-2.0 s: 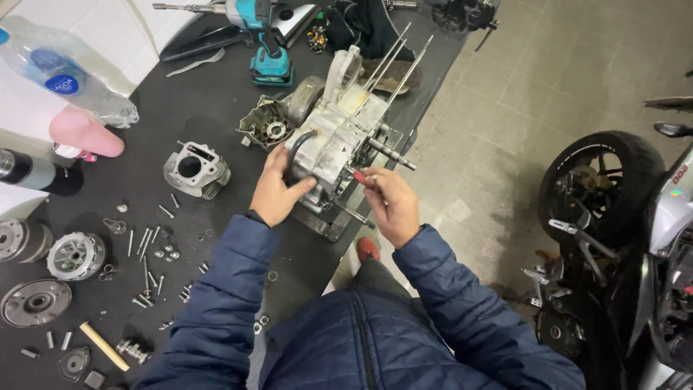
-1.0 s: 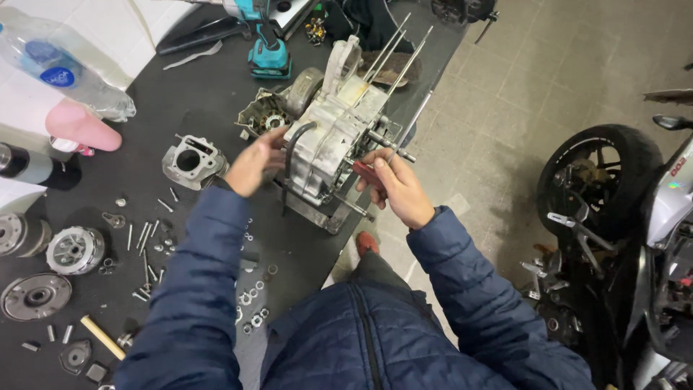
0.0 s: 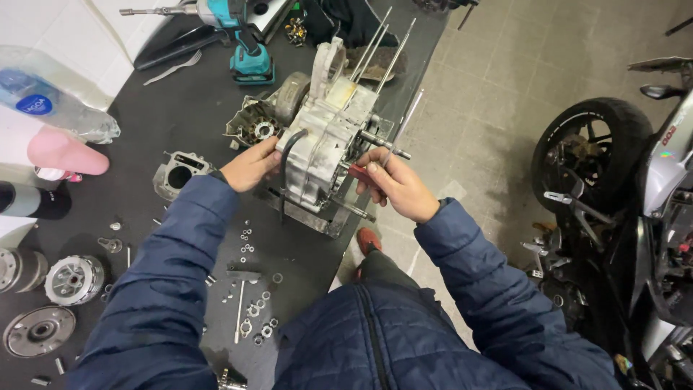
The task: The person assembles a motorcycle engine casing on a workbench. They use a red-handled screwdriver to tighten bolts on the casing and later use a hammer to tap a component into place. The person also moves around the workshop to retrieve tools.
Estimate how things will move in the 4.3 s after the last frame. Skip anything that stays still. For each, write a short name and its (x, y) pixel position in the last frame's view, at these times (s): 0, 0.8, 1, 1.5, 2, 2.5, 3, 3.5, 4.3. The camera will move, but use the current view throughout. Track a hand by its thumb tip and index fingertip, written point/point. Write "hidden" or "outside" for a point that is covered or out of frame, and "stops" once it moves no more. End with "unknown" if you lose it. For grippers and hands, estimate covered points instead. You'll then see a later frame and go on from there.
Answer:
left hand: (282, 152)/(292, 151) (284, 144)/(290, 156) (284, 148)/(286, 159) (283, 148)/(283, 160) (284, 150)/(291, 154) (283, 153)/(291, 153) (280, 152)/(277, 166) (281, 150)/(285, 157) (275, 157)/(275, 155)
right hand: (371, 166)/(362, 168) (365, 169)/(360, 164) (363, 172)/(359, 165) (366, 164)/(360, 165) (366, 164)/(358, 163) (361, 170)/(357, 164) (367, 161)/(359, 166) (366, 165)/(358, 166) (361, 181)/(353, 177)

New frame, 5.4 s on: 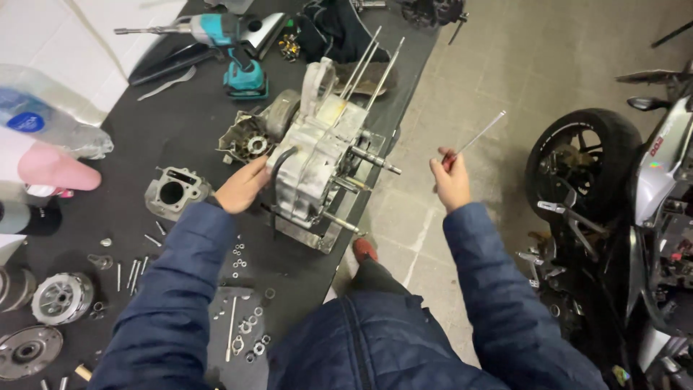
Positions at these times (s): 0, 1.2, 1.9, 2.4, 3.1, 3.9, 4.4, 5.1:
red-handled screwdriver with long metal bar: (448, 161) (375, 118) stops
steel transmission shaft: (356, 183) (340, 184) (339, 183) (343, 182) (341, 182) (347, 186) (341, 182) (340, 180)
left hand: (271, 169)/(277, 172) (261, 168)/(276, 159) (264, 165)/(275, 156) (269, 168)/(279, 162) (270, 167)/(279, 160) (273, 173)/(281, 165) stops
right hand: (434, 161)/(440, 151) (335, 191)/(349, 190) (342, 175)/(351, 189) (350, 181)/(353, 194) (344, 182)/(349, 188) (346, 194)/(355, 183) (342, 189)/(355, 191) (341, 184)/(351, 187)

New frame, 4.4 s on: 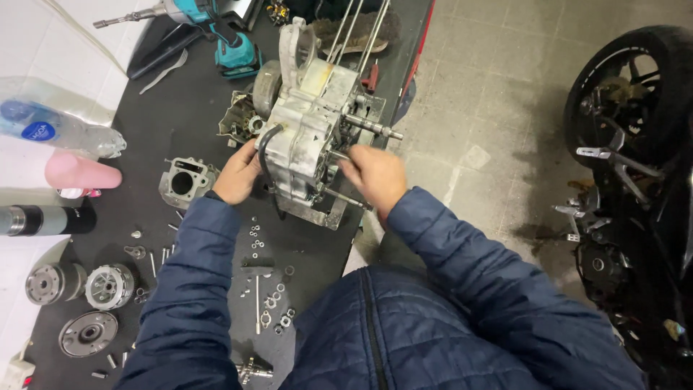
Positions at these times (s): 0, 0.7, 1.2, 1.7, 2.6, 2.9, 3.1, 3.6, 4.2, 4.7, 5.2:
steel transmission shaft: (339, 156) (338, 154) (347, 158) (353, 159) (344, 152) (342, 153) (344, 151) (355, 149) stops
left hand: (265, 154)/(275, 142) (264, 154)/(273, 145) (260, 153)/(270, 150) (263, 158)/(274, 145) (259, 155)/(267, 139) (260, 154)/(269, 142) (262, 152)/(271, 142) (250, 172)/(251, 151) (326, 267)/(322, 258) (343, 275)/(338, 270) (370, 338)/(369, 332)
right hand: (341, 163)/(356, 163) (339, 158)/(351, 159) (348, 173)/(359, 165) (361, 172)/(360, 175) (349, 157)/(358, 168) (353, 148)/(352, 177) (346, 162)/(356, 156) (373, 161)/(373, 188) (399, 85)/(396, 80) (361, 65)/(353, 55) (262, 188)/(269, 181)

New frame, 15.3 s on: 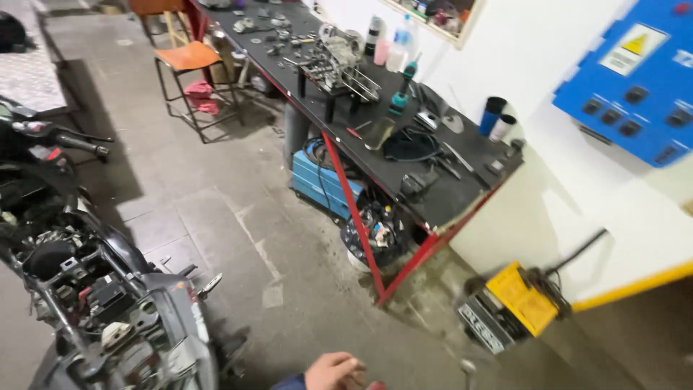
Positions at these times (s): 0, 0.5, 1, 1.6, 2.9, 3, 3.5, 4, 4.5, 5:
ball-peen hammer: (468, 372) (367, 188) (337, 92) (316, 46) (303, 63) (300, 62) (296, 62) (306, 66) (311, 64) (359, 16)
right hand: (444, 374)/(439, 360) (385, 202)/(379, 194) (349, 102)/(346, 99) (320, 54)/(321, 54) (311, 64)/(314, 64) (310, 62)/(313, 63) (305, 61)/(309, 64) (314, 65)/(316, 67) (316, 64)/(318, 67) (354, 18)/(358, 20)

